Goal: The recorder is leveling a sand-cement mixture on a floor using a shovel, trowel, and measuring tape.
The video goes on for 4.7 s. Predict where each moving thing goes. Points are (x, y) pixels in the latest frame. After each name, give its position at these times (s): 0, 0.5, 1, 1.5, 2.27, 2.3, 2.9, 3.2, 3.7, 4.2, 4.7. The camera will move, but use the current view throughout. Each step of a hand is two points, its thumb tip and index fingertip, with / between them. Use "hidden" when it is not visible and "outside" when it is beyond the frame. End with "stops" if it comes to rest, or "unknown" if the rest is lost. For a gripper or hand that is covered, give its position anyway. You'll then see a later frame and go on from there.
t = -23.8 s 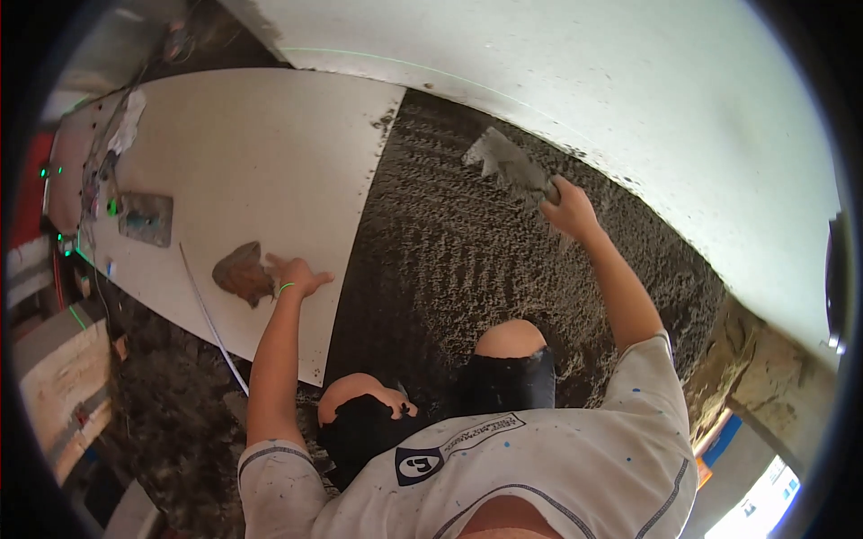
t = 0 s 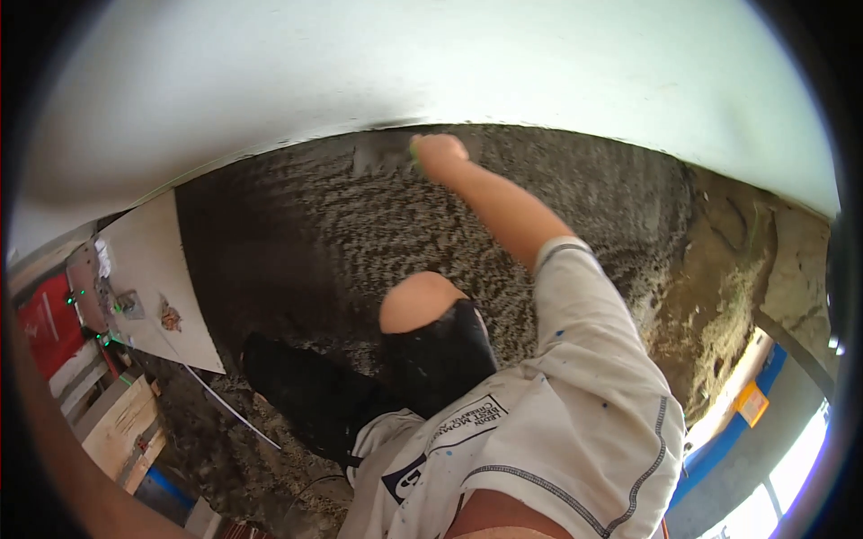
notched steel trowel with wooden handle: (394, 151) (662, 208) (501, 191) (298, 270) (301, 327) stops
measuring tape strip: (227, 407) (227, 407) (227, 407) (227, 407) (218, 402) (214, 407) (229, 371) (230, 369) (427, 133) (426, 129) (419, 130)
right hand: (429, 159)/(425, 146) (660, 218)/(664, 216) (510, 202)/(518, 199) (315, 289)/(316, 272) (296, 299)/(287, 278) (288, 302)/(279, 281) (233, 384)/(213, 366) (191, 358)/(194, 332) (411, 132)/(420, 100) (409, 140)/(413, 119) (403, 142)/(408, 120)

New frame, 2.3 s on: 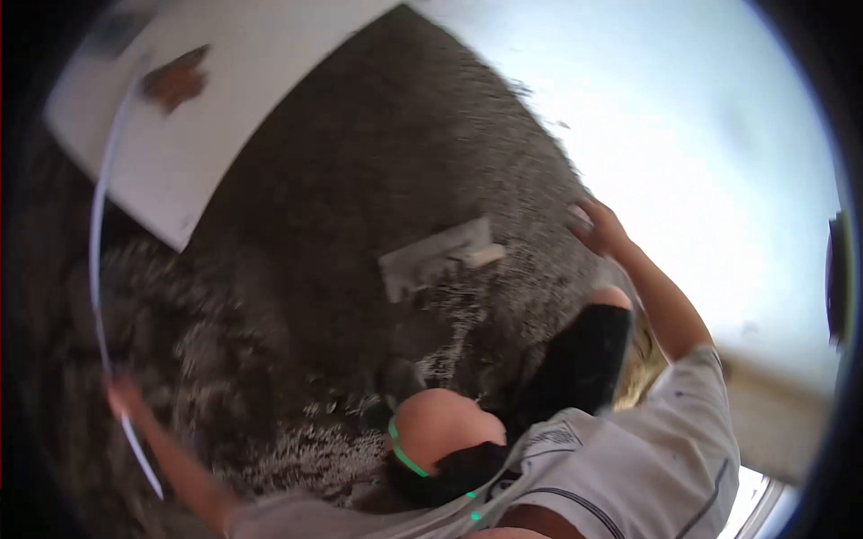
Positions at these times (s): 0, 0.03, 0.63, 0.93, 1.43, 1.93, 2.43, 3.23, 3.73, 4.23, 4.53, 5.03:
measuring tape strip: (96, 283) (88, 288) (462, 222) (720, 251) (698, 228) (703, 228) (704, 227) (717, 322) (700, 320) (698, 319) (693, 322) (695, 307)
left hand: (124, 361)/(123, 366) (124, 378)/(118, 380) (163, 245)/(152, 217) (404, 262)/(404, 236) (432, 380)/(430, 377) (429, 381)/(427, 378) (429, 381)/(428, 379) (425, 349)/(421, 337) (546, 317)/(546, 305) (540, 322)/(539, 311) stops
right hand: (580, 227)/(582, 205) (579, 223)/(582, 201) (508, 250)/(513, 192) (731, 227)/(720, 214) (704, 226)/(705, 219) (692, 224)/(693, 218) (694, 223)/(694, 217) (711, 315)/(711, 314) (699, 315)/(699, 314) (699, 315)/(699, 314) (696, 319)/(695, 318) (692, 307)/(692, 305)

